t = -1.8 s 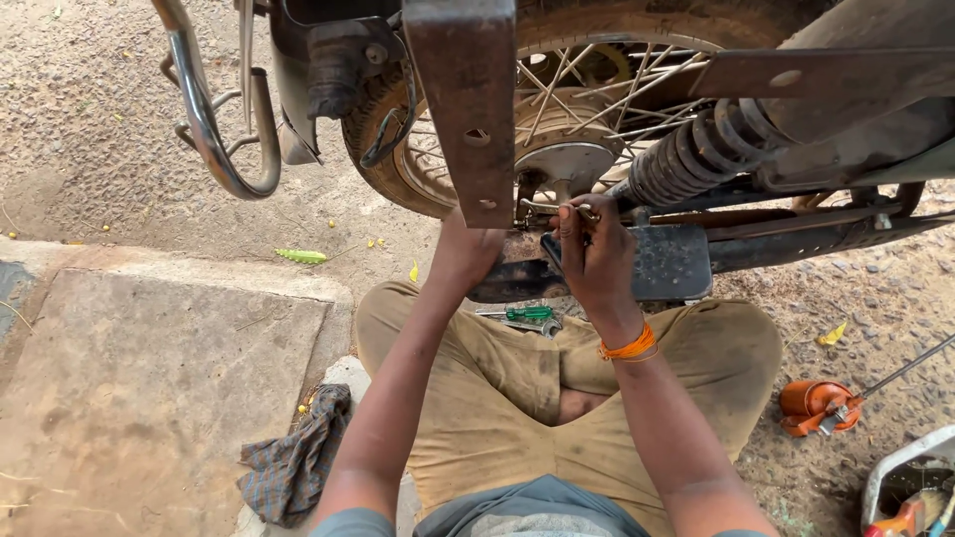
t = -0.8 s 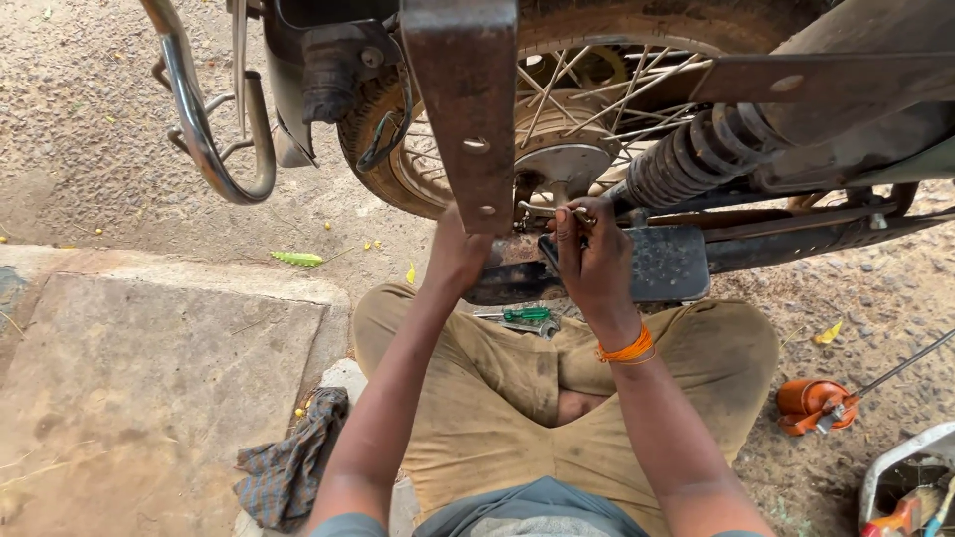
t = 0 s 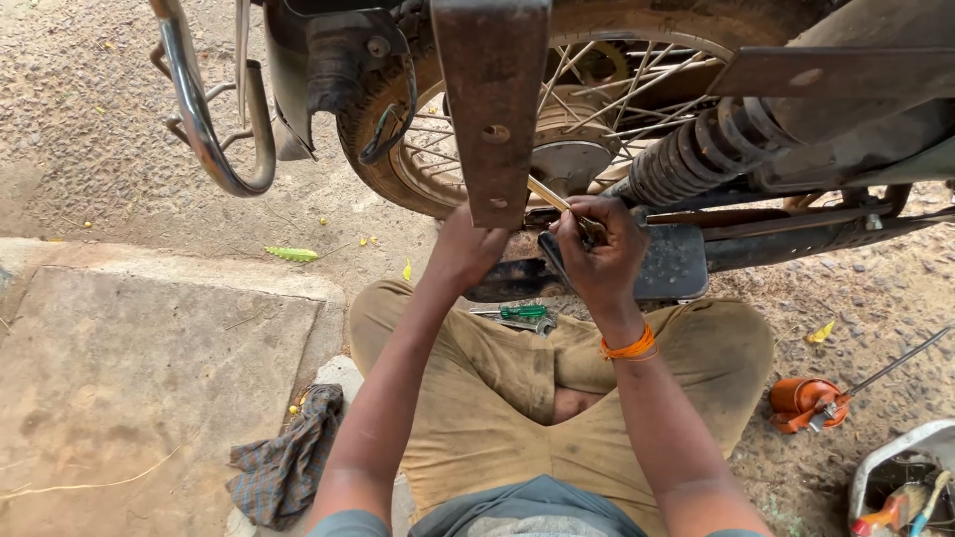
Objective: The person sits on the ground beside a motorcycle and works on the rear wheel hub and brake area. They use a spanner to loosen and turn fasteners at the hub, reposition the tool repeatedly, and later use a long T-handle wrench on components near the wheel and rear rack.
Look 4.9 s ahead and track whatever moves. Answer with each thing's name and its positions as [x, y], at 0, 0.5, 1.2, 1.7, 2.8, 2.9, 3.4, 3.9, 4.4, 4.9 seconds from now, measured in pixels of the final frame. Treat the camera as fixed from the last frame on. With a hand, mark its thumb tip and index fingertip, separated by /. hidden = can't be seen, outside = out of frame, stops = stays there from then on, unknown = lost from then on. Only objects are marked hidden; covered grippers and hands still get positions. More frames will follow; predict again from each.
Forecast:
brass-coloured spanner: [561, 204] [560, 197] [578, 204] [548, 173] [509, 223] [502, 220] [512, 168] [526, 180] [518, 201] [512, 152]
right hand: [568, 212]/[573, 210] [570, 208]/[575, 205] [579, 220]/[584, 201] [541, 193]/[538, 190] [501, 220]/[509, 207] [499, 224]/[505, 210] [509, 146]/[507, 148] [520, 176]/[516, 176] [519, 184]/[511, 193] [500, 140]/[504, 155]

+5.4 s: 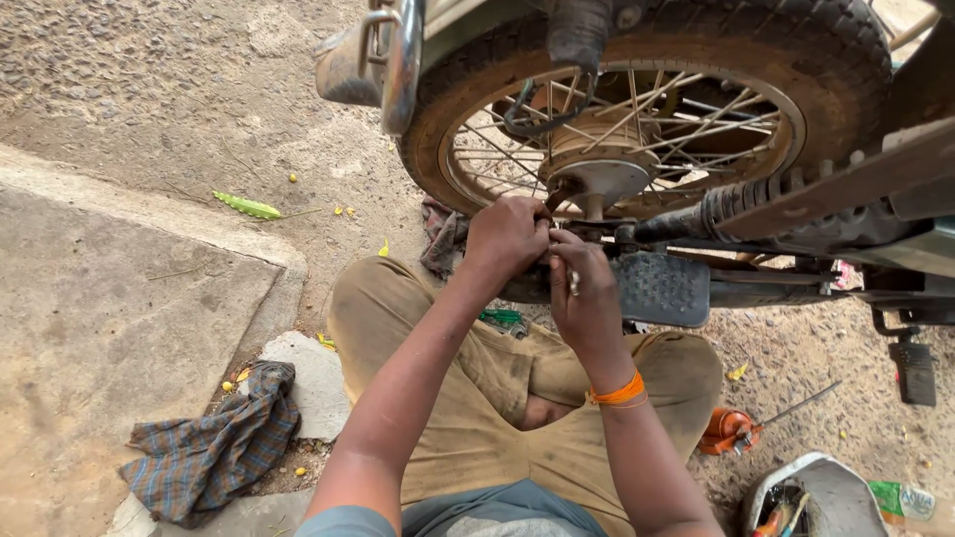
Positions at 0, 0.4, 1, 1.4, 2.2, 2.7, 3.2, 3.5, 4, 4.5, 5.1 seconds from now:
brass-coloured spanner: [569, 265] [592, 208] [580, 169] [594, 213] [605, 218] [582, 161] [569, 159] [575, 158] [590, 183] [588, 197] [602, 207]
left hand: [545, 222]/[542, 218] [542, 223]/[545, 219] [541, 222]/[545, 215] [543, 222]/[540, 221] [543, 216]/[530, 219] [541, 220]/[535, 223] [544, 220]/[533, 219] [541, 219]/[531, 221] [538, 220]/[533, 221] [541, 217]/[531, 219] [545, 157]/[544, 152]
right hand: [563, 250]/[562, 245] [593, 190]/[579, 197] [568, 161]/[563, 173] [584, 203]/[576, 211] [612, 202]/[592, 209] [572, 153]/[564, 174] [556, 158]/[555, 169] [560, 160]/[558, 174] [572, 181]/[567, 191] [575, 193]/[567, 205] [577, 162]/[583, 176]

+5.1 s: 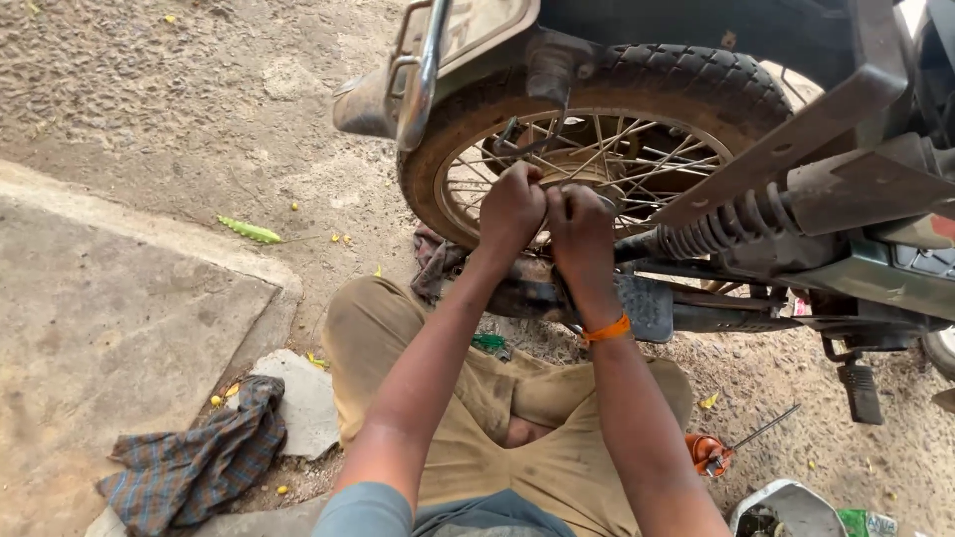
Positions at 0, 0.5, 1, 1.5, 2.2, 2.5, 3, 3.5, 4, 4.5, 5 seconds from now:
brass-coloured spanner: [582, 232] [592, 239] [587, 213] [576, 218] [583, 231] [584, 220] [588, 206] [580, 224] [566, 237] [575, 252] [572, 250]
left hand: [532, 188]/[532, 185] [544, 217]/[531, 218] [539, 219]/[527, 224] [534, 214]/[528, 226] [539, 215]/[532, 220] [536, 215]/[532, 221] [536, 214]/[531, 222] [535, 214]/[531, 225] [535, 214]/[533, 220] [541, 215]/[531, 221] [543, 215]/[532, 219]
right hand: [561, 192]/[567, 204] [600, 246]/[601, 240] [591, 202]/[592, 206] [583, 213]/[580, 220] [593, 237]/[594, 229] [600, 216]/[602, 208] [601, 188]/[602, 187] [587, 215]/[587, 208] [591, 240]/[575, 273] [570, 265]/[582, 257] [574, 266]/[577, 266]

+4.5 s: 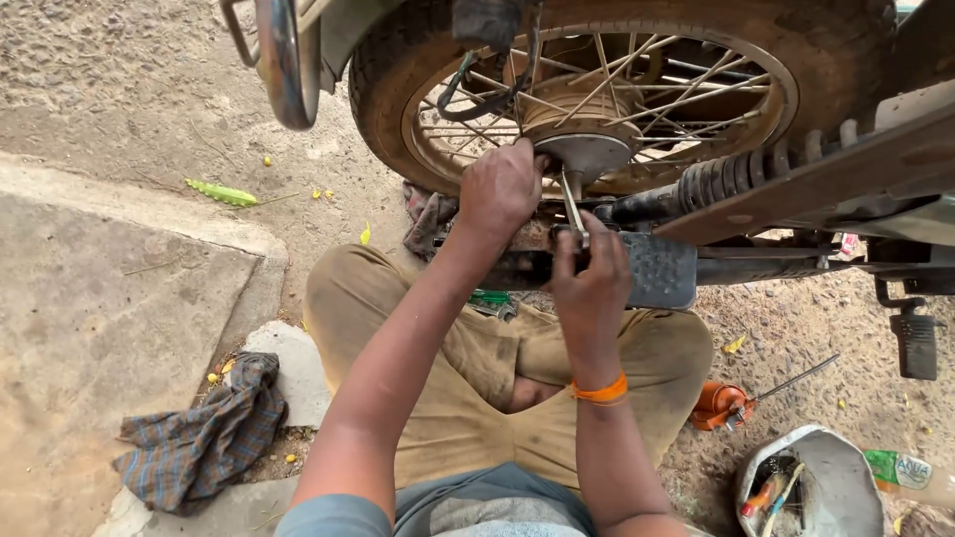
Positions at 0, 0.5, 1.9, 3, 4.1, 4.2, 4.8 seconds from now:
brass-coloured spanner: [571, 209] [570, 205] [571, 196] [569, 163] [584, 193] [580, 179] [576, 167]
right hand: [564, 226]/[580, 215] [572, 225]/[576, 223] [574, 212]/[574, 212] [585, 143]/[590, 163] [596, 208]/[600, 202] [592, 188]/[598, 180] [600, 167]/[602, 157]

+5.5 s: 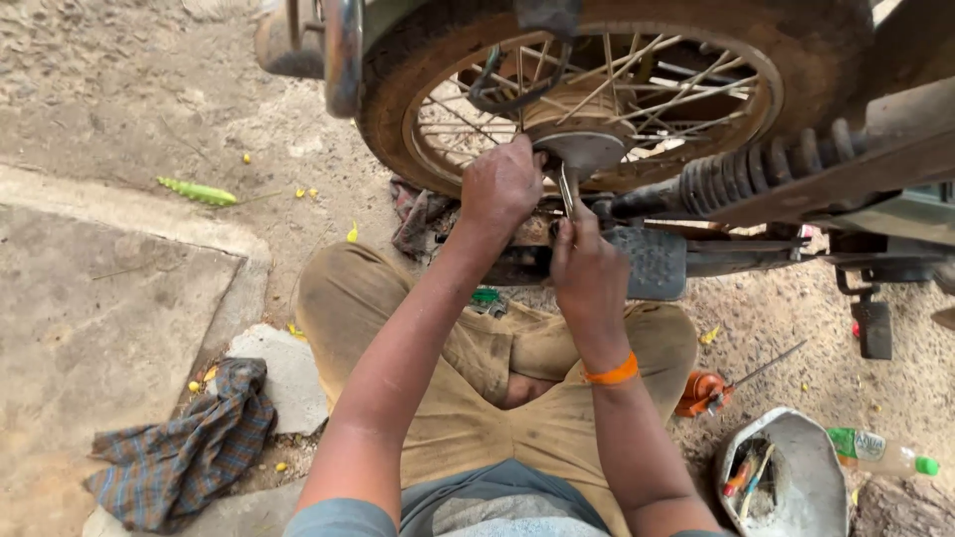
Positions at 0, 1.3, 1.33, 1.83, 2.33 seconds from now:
brass-coloured spanner: [567, 195] [585, 174] [585, 173] [566, 194] [583, 157]
right hand: [569, 222]/[580, 204] [608, 172]/[609, 157] [607, 170]/[607, 156] [567, 215]/[575, 189] [596, 141]/[615, 112]

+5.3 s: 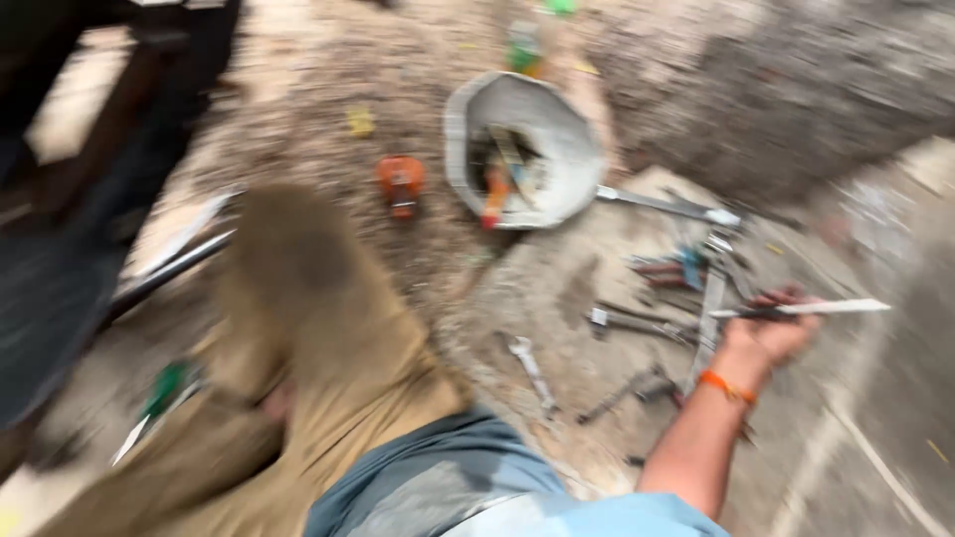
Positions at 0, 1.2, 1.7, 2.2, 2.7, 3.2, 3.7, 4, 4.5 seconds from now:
long T-handle wrench: [791, 309] outside outside outside outside outside outside outside outside
left hand: [31, 267]/[13, 257] outside outside outside outside outside outside outside outside
right hand: [816, 299]/[793, 291] outside outside outside outside outside outside outside outside

